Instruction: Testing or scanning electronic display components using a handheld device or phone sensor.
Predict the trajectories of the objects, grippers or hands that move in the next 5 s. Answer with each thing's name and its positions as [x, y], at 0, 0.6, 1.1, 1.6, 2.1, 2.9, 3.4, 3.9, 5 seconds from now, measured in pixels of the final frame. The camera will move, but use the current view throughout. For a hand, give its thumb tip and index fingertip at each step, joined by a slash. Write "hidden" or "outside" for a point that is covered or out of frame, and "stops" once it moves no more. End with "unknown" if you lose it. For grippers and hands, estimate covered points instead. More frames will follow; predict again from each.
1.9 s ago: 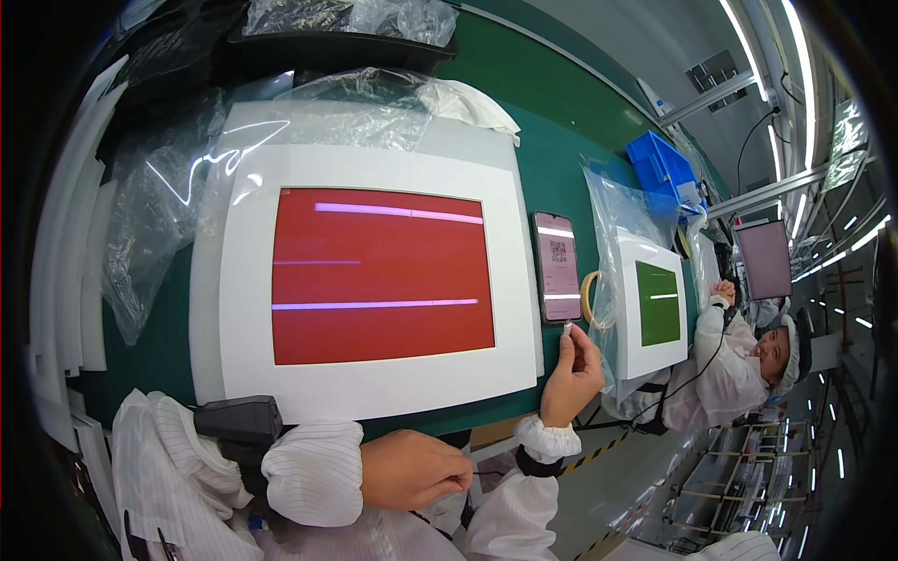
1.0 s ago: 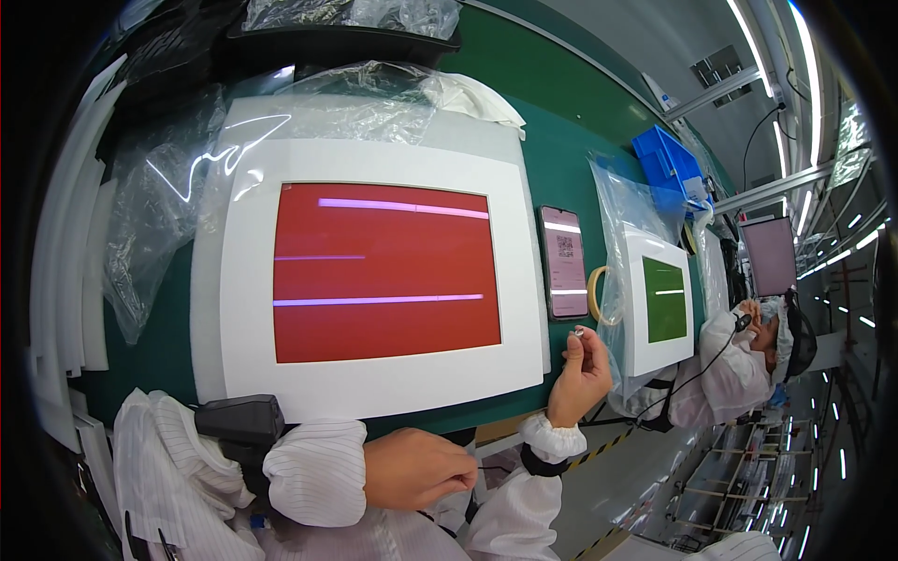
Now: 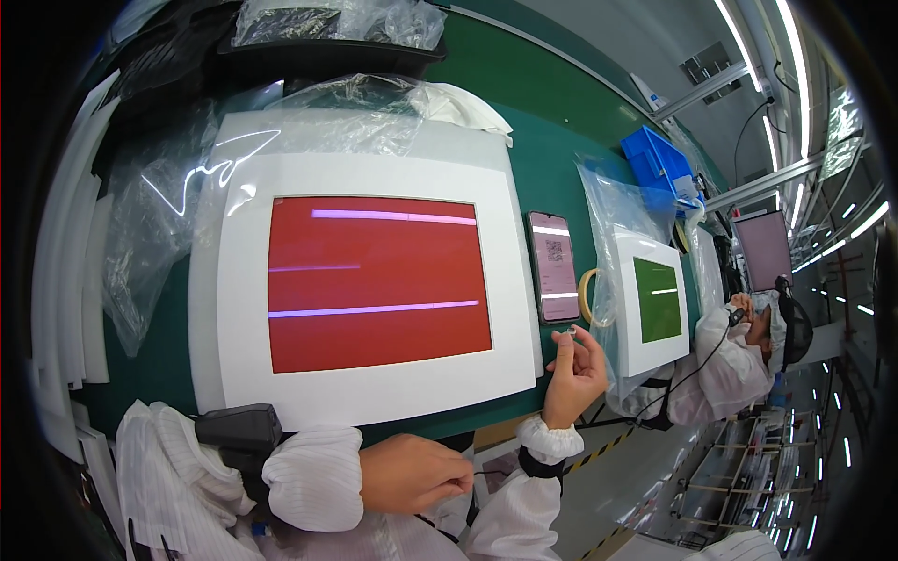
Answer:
small white cable connector: [570, 334] [569, 343] [574, 350] [562, 337] [548, 328] [544, 328] [549, 328] stops
left hand: [457, 492]/[454, 489] [457, 492]/[453, 489] [457, 492]/[452, 490] [451, 489]/[451, 487] [439, 484]/[442, 481] [443, 484]/[445, 478] stops
right hand: [565, 335]/[572, 328] [562, 341]/[571, 337] [564, 345]/[573, 346] [553, 337]/[566, 333] [546, 333]/[556, 324] [548, 337]/[552, 322] [547, 339]/[558, 321] [552, 340]/[558, 324] [558, 341]/[560, 326]

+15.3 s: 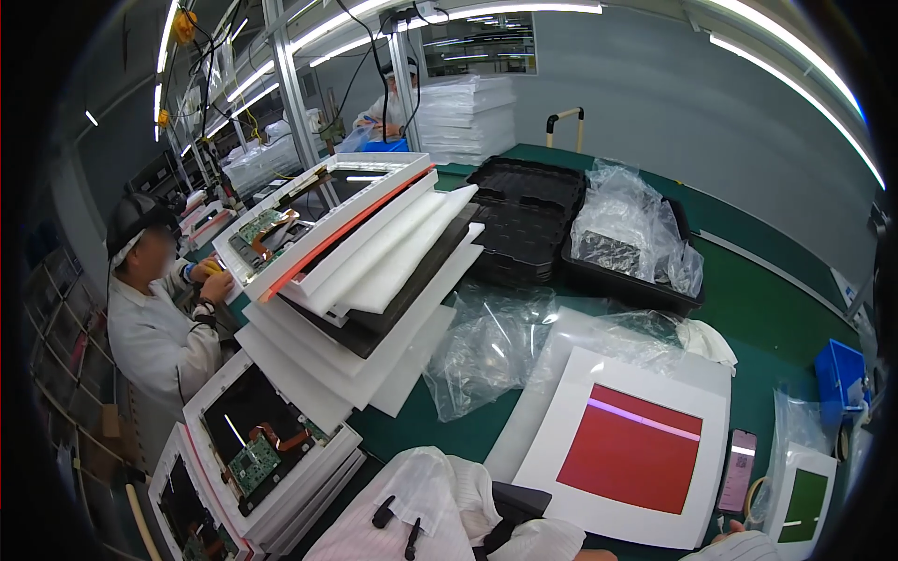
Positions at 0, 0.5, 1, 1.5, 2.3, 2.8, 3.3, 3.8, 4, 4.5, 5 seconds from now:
left hand: outside outside outside [616, 538]/[614, 531] [601, 503]/[595, 497] [579, 511]/[573, 506] outside outside stops
right hand: [724, 537]/[730, 529] [728, 527]/[721, 552] [723, 528]/[715, 552] [723, 523]/[714, 548] [720, 443]/[720, 467] [699, 435]/[703, 458] [730, 533]/[722, 559] [719, 535]/[711, 560] [718, 534]/[711, 559] [711, 534]/[709, 554] [714, 533]/[710, 551]

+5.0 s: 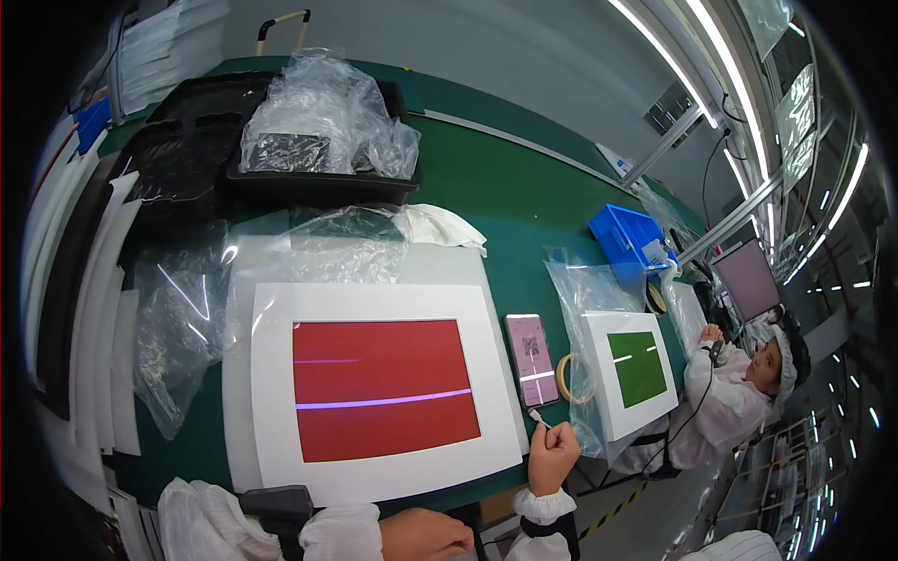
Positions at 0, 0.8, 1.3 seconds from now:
right hand: [542, 424]/[550, 444] [537, 423]/[539, 410] [531, 420]/[536, 412]

